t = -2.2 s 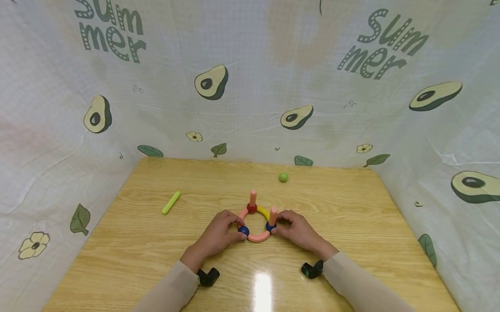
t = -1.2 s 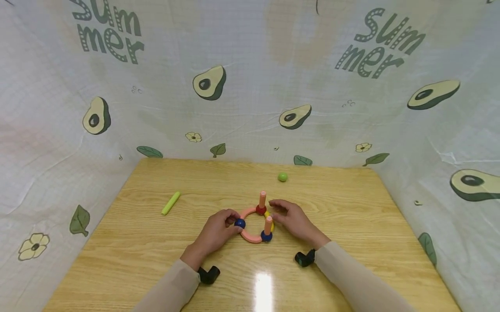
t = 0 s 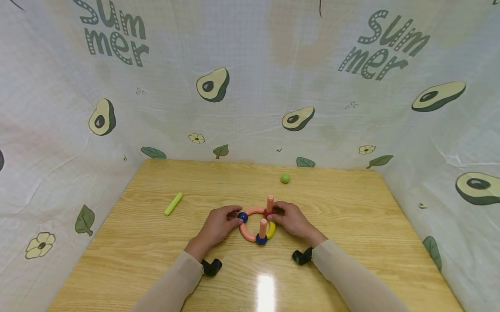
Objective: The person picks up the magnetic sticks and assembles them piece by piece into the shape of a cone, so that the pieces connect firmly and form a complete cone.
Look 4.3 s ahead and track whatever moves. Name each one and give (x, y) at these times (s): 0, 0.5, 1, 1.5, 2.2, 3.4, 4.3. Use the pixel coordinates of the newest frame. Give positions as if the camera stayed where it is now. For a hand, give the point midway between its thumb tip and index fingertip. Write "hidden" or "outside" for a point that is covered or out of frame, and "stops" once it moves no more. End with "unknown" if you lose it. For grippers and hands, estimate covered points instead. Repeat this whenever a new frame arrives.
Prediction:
lime green magnetic stick: (173, 204) (173, 204) (173, 204) (174, 202) (182, 195) (242, 205) (244, 207)
left hand: (242, 216) (206, 199) (174, 196) (174, 204) (179, 198) (244, 210) (247, 220)

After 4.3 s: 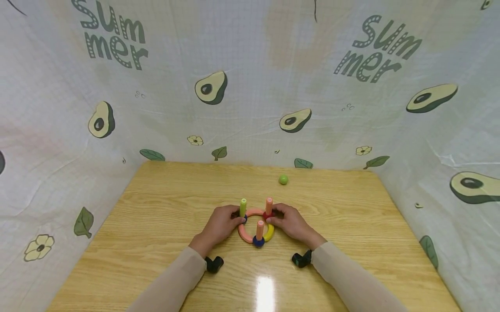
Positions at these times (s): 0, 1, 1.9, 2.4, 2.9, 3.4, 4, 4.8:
lime green magnetic stick: (243, 208) (243, 215) (243, 219) stops
left hand: (246, 221) (247, 228) stops
right hand: (268, 217) (267, 217) (265, 217) (265, 217) (267, 214) (280, 194) (286, 177) (285, 179)

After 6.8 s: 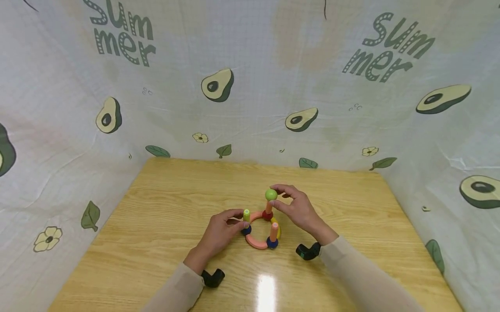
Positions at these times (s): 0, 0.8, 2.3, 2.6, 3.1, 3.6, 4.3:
green magnetic ball: (271, 195) (269, 197) (263, 205) stops
left hand: (248, 221) (251, 219) (258, 218) (258, 218) (258, 218) (258, 216) (265, 205)
right hand: (271, 197) (270, 199) (263, 207) (263, 207) (265, 207) (275, 209) (278, 231)

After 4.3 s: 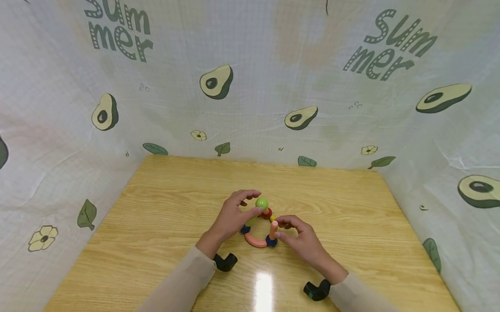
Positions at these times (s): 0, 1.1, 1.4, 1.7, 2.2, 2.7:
right hand: (277, 230) (268, 227) stops

